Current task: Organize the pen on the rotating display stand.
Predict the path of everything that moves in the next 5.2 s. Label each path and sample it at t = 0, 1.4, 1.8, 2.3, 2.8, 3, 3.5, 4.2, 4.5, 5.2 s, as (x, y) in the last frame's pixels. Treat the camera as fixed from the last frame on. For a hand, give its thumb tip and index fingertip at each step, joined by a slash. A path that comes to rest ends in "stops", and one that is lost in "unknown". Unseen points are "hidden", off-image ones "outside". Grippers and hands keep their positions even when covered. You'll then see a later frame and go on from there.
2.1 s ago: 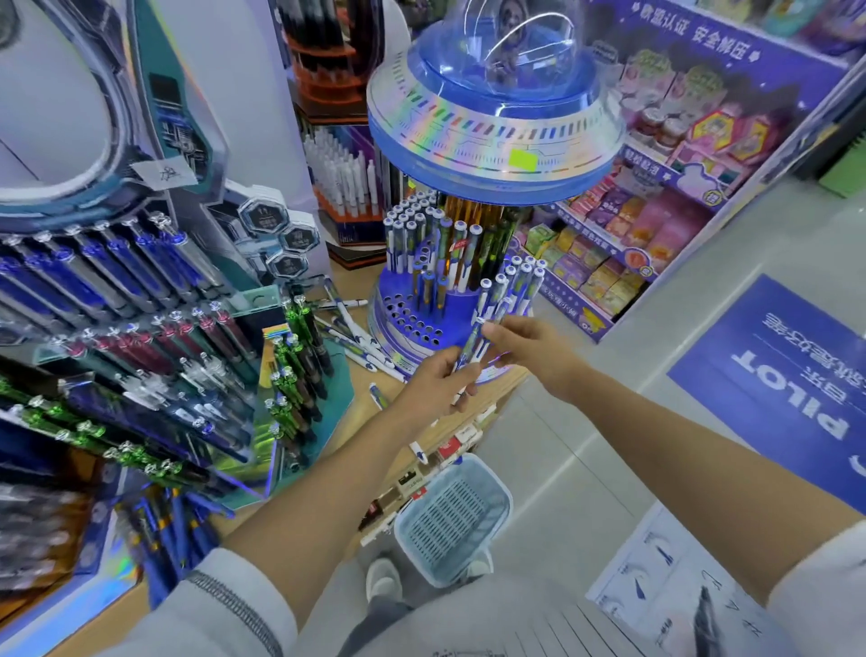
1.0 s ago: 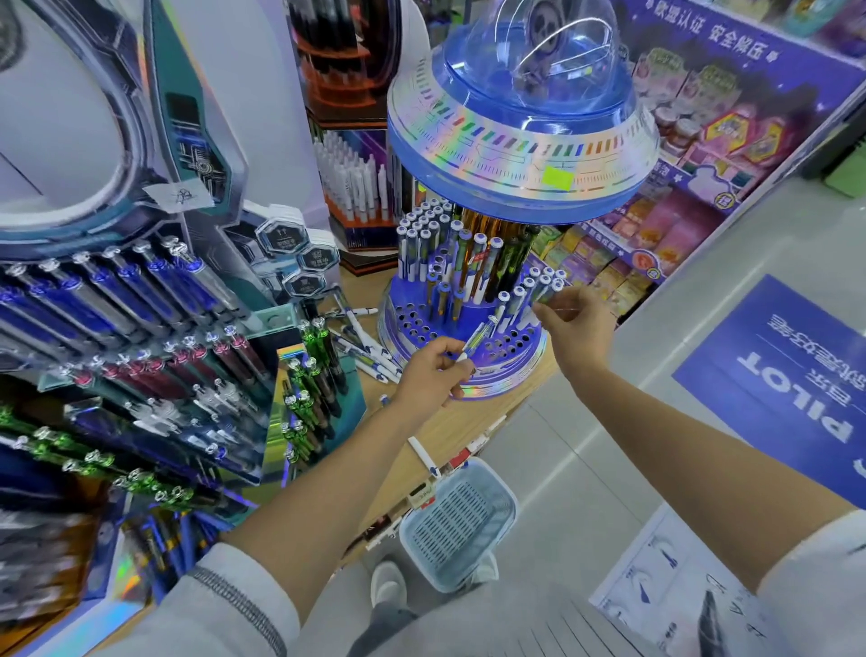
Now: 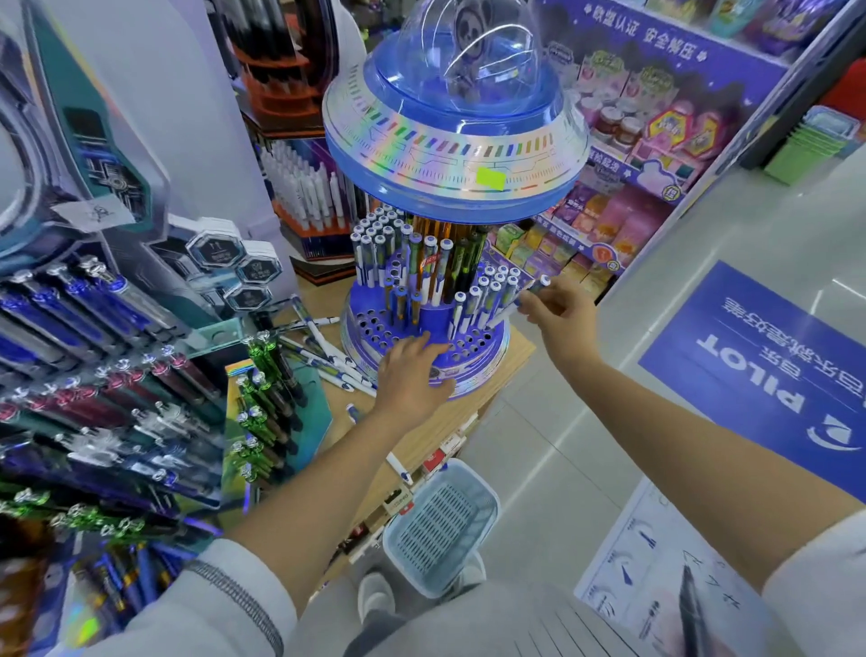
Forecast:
white pen with green-blue clip: (380, 446) (380, 446) (372, 439) (346, 461) (468, 357) (528, 308) (515, 297) (501, 301) (502, 301) hidden
left hand: (453, 376)/(446, 341) (389, 460)/(366, 465) (359, 462)/(354, 469) (350, 469)/(349, 470) (441, 388)/(426, 354) (458, 397)/(446, 347) (452, 397)/(446, 350) (450, 397)/(445, 350) (449, 398)/(445, 351) (365, 468)/(352, 420)
right hand: (521, 294)/(532, 302) (445, 398)/(437, 378) (461, 387)/(449, 372) (361, 437)/(355, 418) (487, 328)/(499, 313) (532, 299)/(547, 285) (518, 287)/(526, 271) (496, 304)/(492, 300) (493, 311)/(490, 280) (394, 414)/(365, 388)

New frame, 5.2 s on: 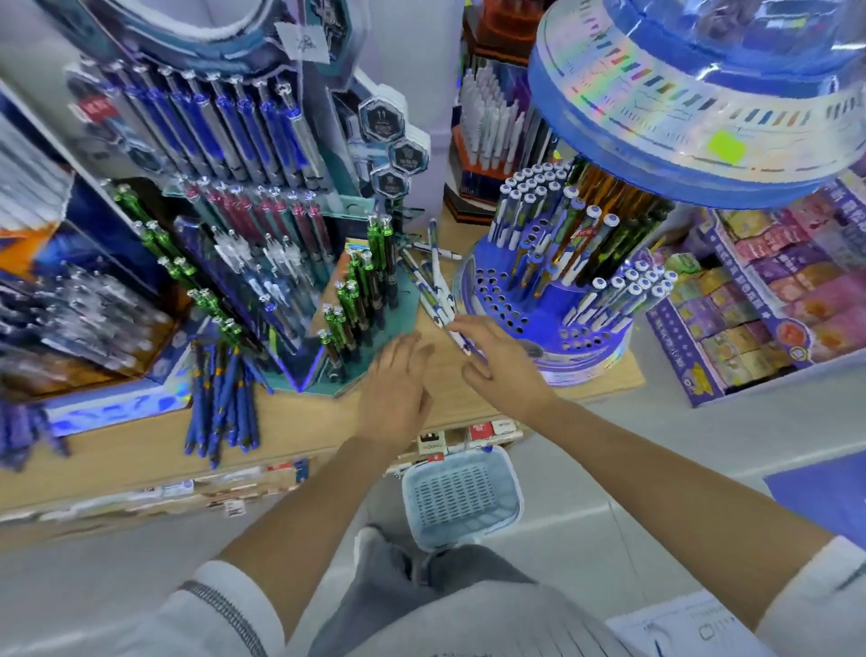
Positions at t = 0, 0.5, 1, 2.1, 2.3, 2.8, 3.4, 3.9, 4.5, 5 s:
blue UFO-shaped rotating pen stand: (620, 196) (620, 196) (597, 194) (597, 199) (599, 200) (609, 198) stops
white pen with green-blue clip: hidden hidden hidden hidden hidden (445, 340) (445, 340) (445, 340) (449, 353) (456, 383)
white pen with green-blue clip: hidden hidden hidden hidden hidden (440, 345) (440, 345) (447, 351) (449, 374) (452, 391)
white pen with green-blue clip: hidden hidden hidden (438, 383) (441, 396) (443, 397) (452, 392) (410, 382) (401, 387) (420, 378)
left hand: (417, 394)/(427, 348) (377, 440)/(383, 388) (362, 445)/(358, 384) (367, 445)/(360, 386) (368, 445)/(362, 387) (369, 445)/(366, 391) (406, 412)/(411, 410) (407, 391)/(416, 395) (398, 394)/(404, 398) (424, 386)/(424, 394)
right hand: (465, 362)/(451, 325) (444, 373)/(436, 334) (427, 371)/(433, 318) (420, 366)/(425, 311) (426, 376)/(423, 333) (430, 407)/(451, 361) (448, 389)/(453, 387) (456, 364)/(452, 352) (446, 382)/(462, 358) (451, 401)/(466, 409)

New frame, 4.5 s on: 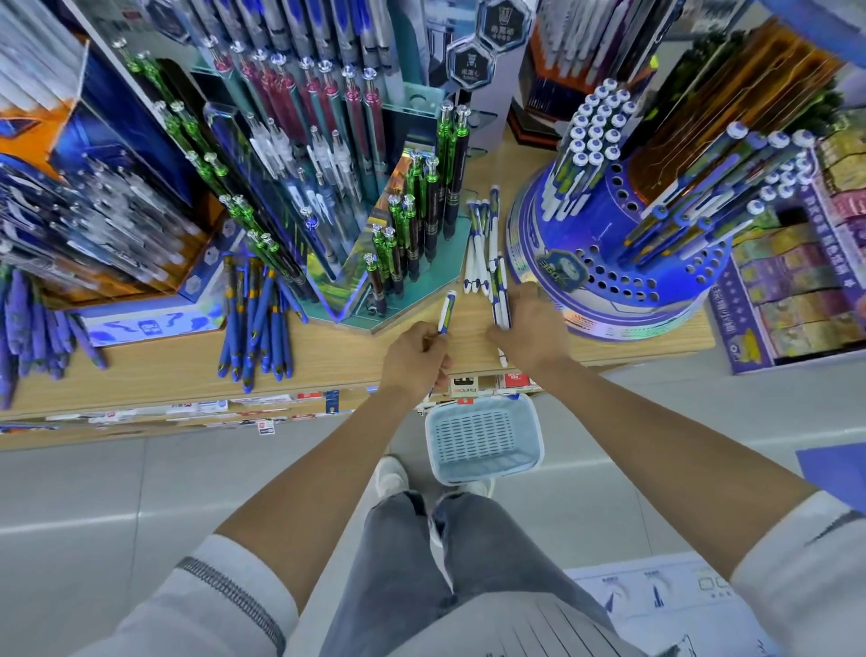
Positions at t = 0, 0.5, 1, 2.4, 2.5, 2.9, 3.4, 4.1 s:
white pen with green-blue clip: (502, 295) (509, 329) (604, 317) (777, 249) (757, 254) (735, 254) (750, 253) hidden
white pen with green-blue clip: (497, 318) (500, 337) (537, 320) (602, 274) (602, 274) (598, 267) (636, 284) (796, 262)
white pen with green-blue clip: (442, 328) (464, 320) (524, 305) (588, 268) (588, 267) (582, 262) (613, 276) (619, 280)
left hand: (438, 335)/(445, 340) (468, 329)/(467, 337) (543, 320)/(529, 324) (589, 284)/(583, 280) (589, 282)/(583, 277) (584, 277)/(580, 273) (621, 292)/(617, 292) (625, 290)/(620, 296)
right hand: (491, 327)/(510, 302) (496, 348)/(510, 357) (567, 341)/(571, 337) (727, 262)/(744, 259) (713, 266)/(724, 267) (687, 273)/(697, 272) (638, 279)/(632, 300) (812, 248)/(817, 265)

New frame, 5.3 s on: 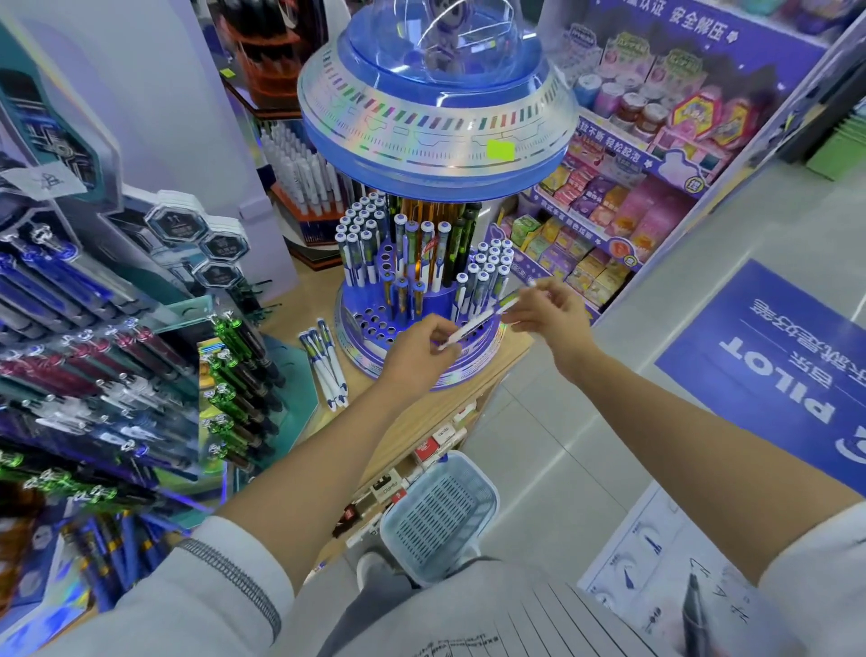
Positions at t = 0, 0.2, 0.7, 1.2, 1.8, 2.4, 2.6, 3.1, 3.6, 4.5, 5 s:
white pen with green-blue clip: (476, 322) (527, 287) (494, 292) (491, 296) hidden hidden hidden hidden hidden hidden hidden
white pen with green-blue clip: (333, 355) (333, 355) (333, 355) (333, 355) (333, 355) (332, 365) (333, 365) (355, 397) (360, 416) (406, 408) (401, 410)
white pen with green-blue clip: (327, 366) (327, 366) (327, 366) (327, 366) (327, 366) (328, 371) (329, 370) (352, 401) (353, 416) (367, 416) (364, 414)
white pen with green-blue clip: (322, 370) (322, 370) (322, 370) (322, 370) (322, 370) (322, 373) (324, 373) (346, 402) (348, 416) (355, 408) (355, 408)
white pen with green-blue clip: (318, 373) (318, 373) (318, 373) (318, 373) (318, 373) (319, 377) (320, 376) (344, 405) (343, 420) (349, 408) (349, 411)
left hand: (459, 342)/(456, 333) (458, 348)/(455, 321) (458, 366)/(453, 331) (386, 385)/(394, 369) (331, 521)/(301, 466) (325, 525)/(302, 467) (327, 524)/(302, 467) (324, 524)/(302, 468) (331, 506)/(330, 471) (380, 433)/(353, 428) (369, 432)/(354, 433)
right hand: (520, 292)/(521, 293) (563, 266)/(567, 265) (506, 282)/(513, 279) (464, 325)/(472, 339) (341, 424)/(315, 371) (333, 422)/(324, 381) (325, 415)/(326, 381) (373, 436)/(357, 410) (369, 433)/(370, 415) (415, 422)/(413, 409) (410, 423)/(408, 412)

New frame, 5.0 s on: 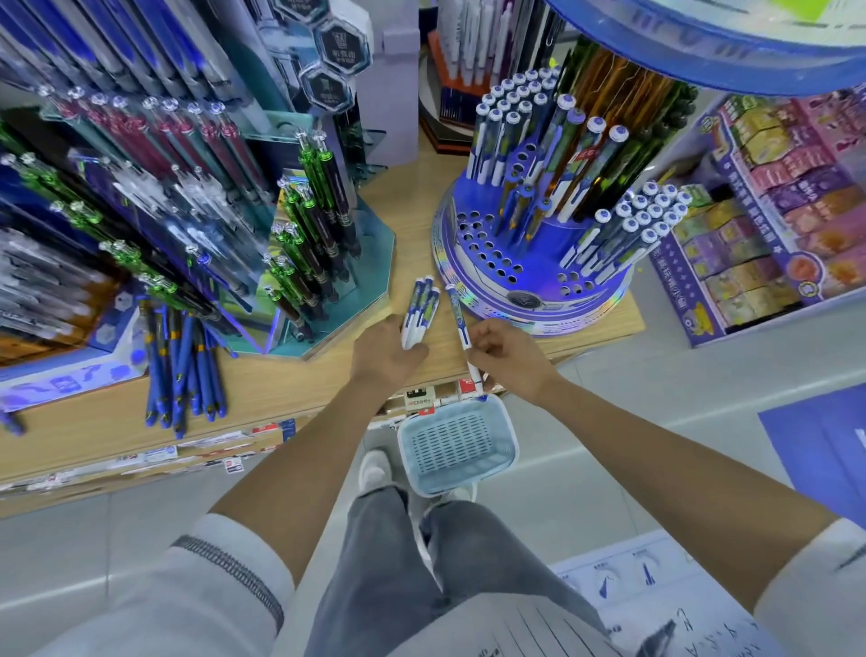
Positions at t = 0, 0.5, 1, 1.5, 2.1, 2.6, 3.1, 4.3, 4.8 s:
white pen with green-blue clip: (464, 336) (448, 316) (620, 255) (628, 261) (609, 257) hidden hidden hidden hidden
white pen with green-blue clip: (425, 322) (416, 299) (474, 272) (496, 264) (514, 283) (639, 269) (594, 263) hidden hidden
white pen with green-blue clip: (418, 313) (403, 285) (462, 253) (487, 246) (502, 267) (511, 265) (511, 261) (598, 267) (594, 262)
white pen with green-blue clip: (411, 313) (400, 288) (456, 257) (481, 252) (496, 270) (508, 264) (510, 260) (523, 262) (530, 255)
left hand: (422, 343)/(408, 337) (413, 316)/(407, 313) (460, 284)/(458, 278) (479, 280)/(461, 286) (492, 294)/(484, 300) (499, 291)/(489, 293) (498, 277)/(492, 289) (498, 265)/(501, 285) (498, 259)/(502, 281)
right hand: (467, 353)/(470, 341) (448, 335)/(453, 322) (579, 286)/(600, 281) (602, 277)/(615, 284) (519, 292)/(514, 300) (660, 269)/(667, 285) (595, 257)/(605, 295) (615, 246)/(636, 275) (605, 252)/(625, 270)

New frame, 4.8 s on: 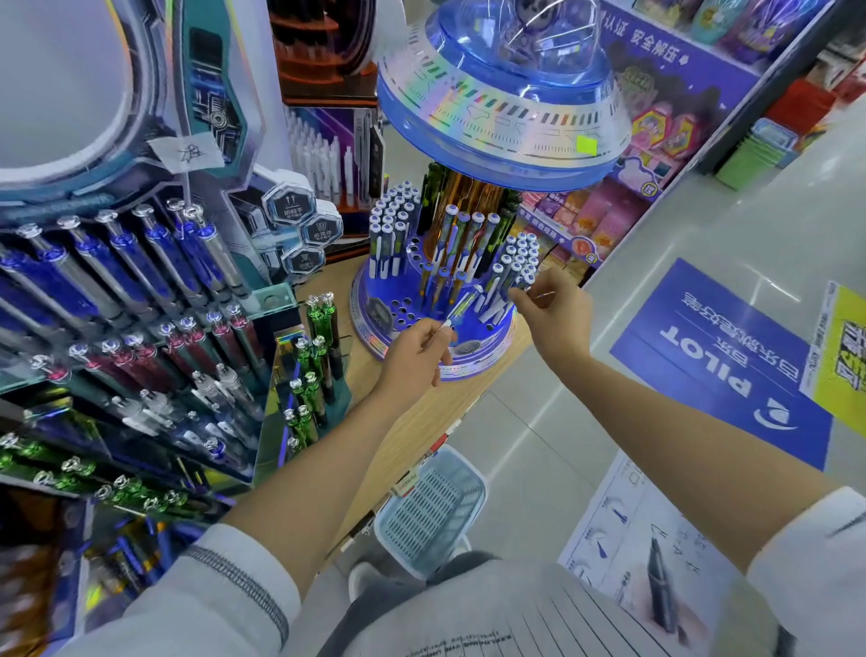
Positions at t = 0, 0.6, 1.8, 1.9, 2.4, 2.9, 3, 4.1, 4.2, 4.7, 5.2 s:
blue UFO-shaped rotating pen stand: (478, 192) (478, 192) (475, 194) (474, 194) (477, 192) (477, 191) (475, 192) (429, 305) stops
white pen with green-blue clip: (456, 314) (473, 320) (503, 306) (511, 297) (511, 297) hidden hidden hidden hidden hidden hidden
bunch of blue pens with orange accents: (129, 566) (129, 566) (129, 566) (129, 566) (129, 566) (129, 566) (129, 566) (129, 566) (172, 576) stops
left hand: (444, 327)/(452, 341) (462, 331)/(466, 344) (453, 370)/(446, 329) (455, 371)/(448, 328) (469, 382)/(465, 333) (465, 379)/(450, 325) (468, 379)/(454, 326) outside (157, 646)/(143, 638) (166, 633)/(166, 640) (141, 629)/(145, 626)
right hand: (512, 291)/(532, 298) (484, 316)/(485, 322) (500, 313)/(507, 326) (485, 325)/(485, 329) (489, 364)/(475, 330) (501, 366)/(479, 327) (502, 364)/(481, 325) (207, 610)/(211, 572) (194, 604)/(206, 583) (173, 602)/(196, 598) (173, 600)/(188, 613)

